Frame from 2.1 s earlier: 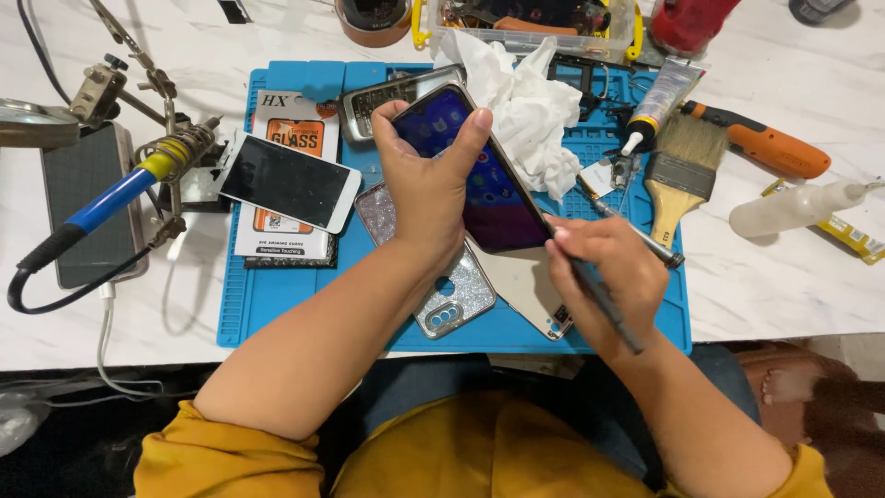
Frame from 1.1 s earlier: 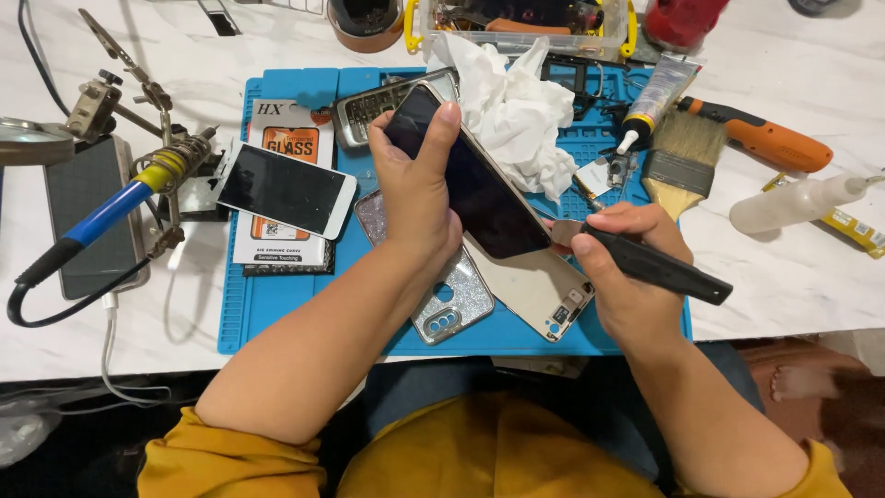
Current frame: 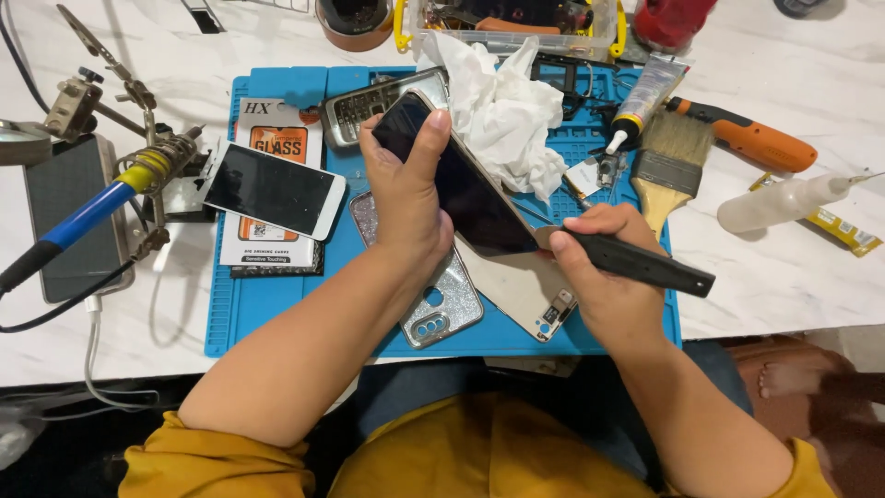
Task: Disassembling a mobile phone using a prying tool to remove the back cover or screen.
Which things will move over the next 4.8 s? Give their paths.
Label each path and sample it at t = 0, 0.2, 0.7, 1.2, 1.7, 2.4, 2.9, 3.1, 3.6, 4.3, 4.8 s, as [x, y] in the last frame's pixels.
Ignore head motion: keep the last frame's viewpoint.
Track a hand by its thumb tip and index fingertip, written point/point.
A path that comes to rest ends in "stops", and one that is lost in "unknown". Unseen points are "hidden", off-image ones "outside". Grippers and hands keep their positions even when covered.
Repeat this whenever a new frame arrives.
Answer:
smartphone with rose-gold back cover: [458, 174] [463, 175] [510, 225] [546, 257] [544, 219] [565, 258] [569, 258] [571, 259] stops
black-handled prying knife: [631, 260] [635, 256] [736, 319] [709, 363] [657, 372] [751, 331] [655, 391] [710, 368] [772, 299] [641, 385] [733, 331]
left hand: [443, 111]/[398, 121] [465, 119]/[409, 116] [566, 268]/[487, 184] [589, 288]/[528, 208] [582, 263]/[514, 164] [542, 246]/[599, 209] [555, 264]/[579, 222] [546, 265]/[580, 219] [544, 231]/[586, 219] [564, 267]/[578, 214] [558, 253]/[578, 211]
right hand: [563, 232]/[577, 229] [560, 240]/[573, 232] [648, 288]/[687, 264] [620, 312]/[644, 295] [592, 308]/[614, 295] [656, 290]/[676, 272] [613, 302]/[614, 300] [636, 292]/[653, 285] [671, 274]/[691, 252] [613, 297]/[625, 297] [657, 274]/[691, 265]

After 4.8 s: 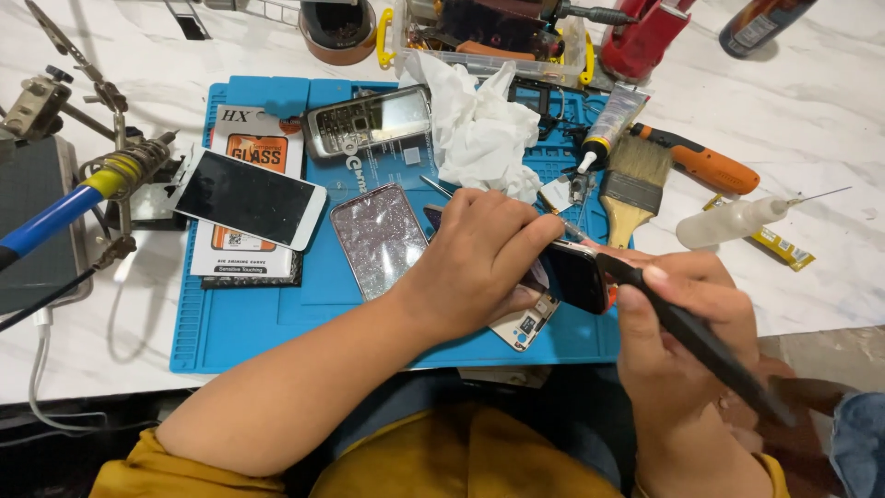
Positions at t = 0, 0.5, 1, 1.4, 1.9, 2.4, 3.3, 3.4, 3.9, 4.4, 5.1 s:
smartphone with rose-gold back cover: [553, 267] [556, 273] [555, 275] [559, 285] [553, 277] [546, 278] [539, 268] stops
black-handled prying knife: [697, 339] [665, 380] [640, 393] [714, 337] [750, 342] [728, 332] [660, 386] [644, 392] [697, 333] [712, 331] [687, 353]
left hand: [536, 266]/[555, 227] [543, 270]/[554, 234] [542, 269]/[558, 236] [562, 296]/[566, 246] [549, 270]/[571, 234] [552, 237]/[569, 246] [568, 252]/[562, 264] [566, 250]/[562, 264] [566, 255]/[566, 267] [554, 245]/[567, 255] [566, 263]/[565, 268]
right hand: [629, 286]/[659, 279] [603, 304]/[614, 295] [590, 298]/[600, 300] [617, 292]/[640, 280] [657, 296]/[686, 279] [631, 291]/[647, 278] [599, 317]/[608, 314] [595, 315]/[600, 314] [624, 308]/[630, 295] [633, 302]/[649, 288] [615, 316]/[631, 314]

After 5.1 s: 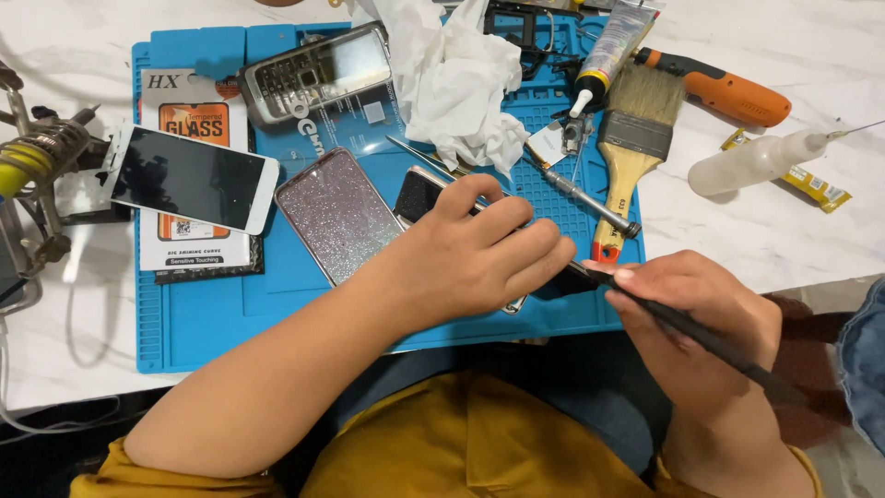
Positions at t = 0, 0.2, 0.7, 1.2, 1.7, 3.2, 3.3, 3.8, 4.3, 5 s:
smartphone with rose-gold back cover: [517, 249] [513, 249] [515, 246] [517, 248] [536, 252] [521, 249] [522, 249] [529, 257] stops
black-handled prying knife: [697, 335] [695, 336] [681, 357] [707, 295] [780, 297] [689, 338] [688, 341] [714, 313] [700, 323] [698, 314]
left hand: [552, 236]/[551, 243] [553, 234]/[547, 243] [556, 231]/[553, 236] [549, 227]/[553, 234] [556, 223]/[567, 231] [554, 225]/[546, 244] [551, 222]/[547, 243] [544, 225]/[563, 237] [554, 232]/[572, 236] [548, 237]/[560, 238]
right hand: [612, 293]/[631, 291] [608, 297]/[627, 289] [598, 296]/[608, 292] [619, 270]/[637, 254] [716, 276]/[750, 251] [603, 294]/[614, 286] [602, 294]/[615, 285] [629, 284]/[647, 269] [612, 289]/[634, 278] [613, 284]/[630, 268]

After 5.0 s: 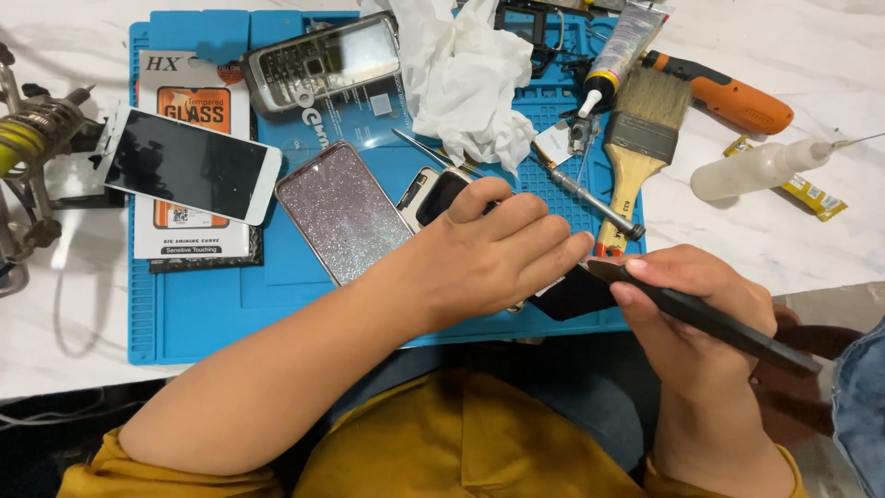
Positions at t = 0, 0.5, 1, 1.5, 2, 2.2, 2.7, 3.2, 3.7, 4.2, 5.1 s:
smartphone with rose-gold back cover: [534, 260] [534, 264] [532, 267] [528, 259] [525, 255] [522, 256] [535, 260] [549, 265] [521, 233] [488, 240] [489, 245]
black-handled prying knife: [705, 318] [709, 324] [724, 360] [695, 362] [675, 357] [642, 374] [691, 311] [798, 315] [614, 362] [603, 350] [604, 295]
left hand: [559, 237]/[571, 239] [549, 229]/[562, 242] [583, 264]/[555, 274] [569, 246]/[560, 256] [570, 247]/[560, 250] [565, 243]/[562, 243] [551, 232]/[604, 224] [514, 261]/[593, 215] [531, 318]/[566, 150] [506, 305]/[550, 154] [494, 324]/[540, 162]
right hand: [620, 286]/[638, 270] [621, 287]/[640, 273] [626, 320]/[653, 305] [606, 313]/[627, 301] [589, 305]/[608, 296] [584, 299]/[589, 292] [612, 265]/[627, 259] [746, 279]/[734, 267] [601, 280]/[582, 253] [537, 311]/[541, 252] [548, 279]/[560, 171]

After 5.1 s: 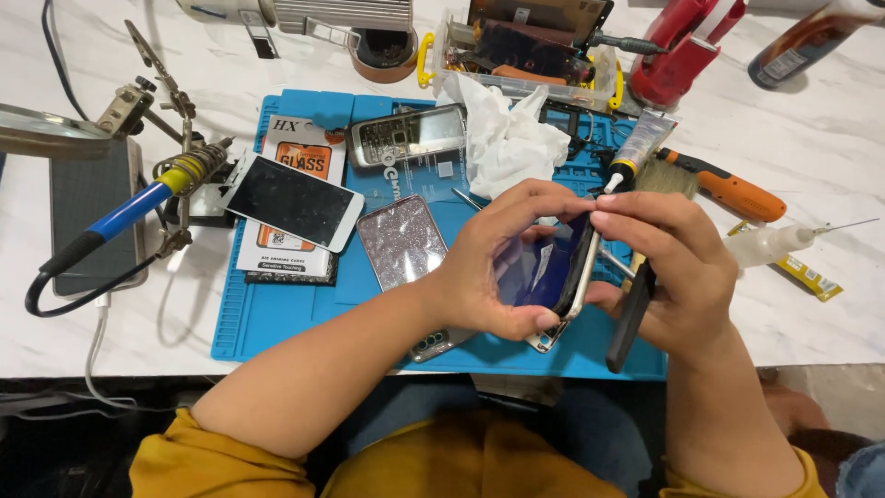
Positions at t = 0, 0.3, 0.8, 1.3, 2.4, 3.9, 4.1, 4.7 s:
smartphone with rose-gold back cover: [548, 267] [552, 273] [552, 280] [545, 233] [544, 243] [575, 241] stops
black-handled prying knife: [632, 313] [630, 316] [628, 316] [582, 294] [630, 306] [635, 302] [637, 305] [634, 297]
left hand: [554, 317]/[589, 211] [551, 320]/[596, 224] [539, 323]/[597, 236] [556, 270]/[550, 180] [568, 288]/[551, 181] [563, 270]/[558, 175] [563, 270]/[560, 176] [567, 261]/[554, 174]
right hand: [590, 298]/[601, 221] [588, 294]/[612, 231] [587, 307]/[617, 243] [529, 293]/[572, 198] [573, 301]/[573, 196] [573, 303]/[579, 194] [574, 302]/[579, 193] [579, 293]/[578, 188]

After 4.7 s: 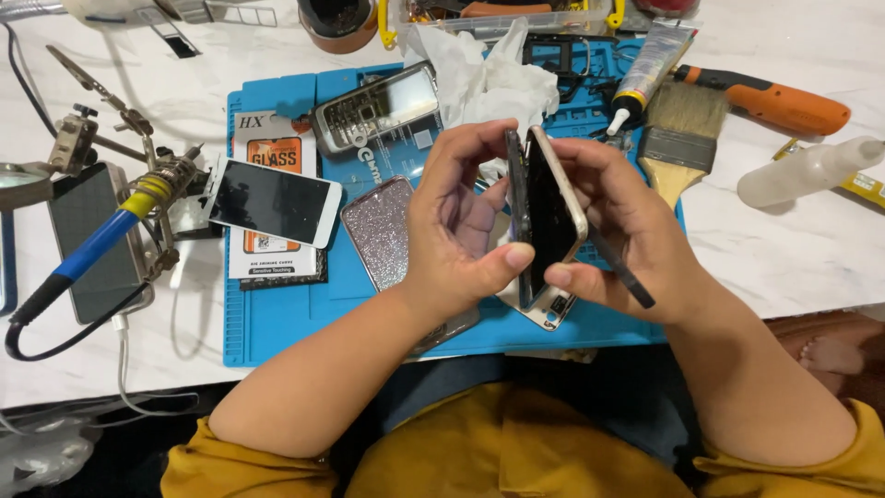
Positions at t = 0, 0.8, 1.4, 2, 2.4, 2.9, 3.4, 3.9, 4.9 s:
smartphone with rose-gold back cover: [543, 210] [529, 203] [521, 212] [528, 216] [529, 216] [516, 212] [508, 212] stops
black-handled prying knife: [622, 271] [613, 233] [612, 221] [633, 193] [656, 184] [651, 198] [646, 225] [655, 249] [534, 198]
left hand: [522, 246]/[508, 136] [511, 214]/[477, 122] [498, 200]/[476, 120] [469, 164]/[490, 117] [455, 159]/[503, 120] [433, 149]/[518, 127] [414, 146]/[526, 125] [407, 157]/[530, 128] [440, 132]/[491, 109]
right hand: [554, 275]/[547, 146] [549, 243]/[536, 158] [556, 226]/[529, 157] [578, 200]/[532, 141] [602, 196]/[548, 151] [597, 205]/[548, 129] [596, 222]/[558, 141] [602, 246]/[576, 166] [495, 203]/[535, 121]

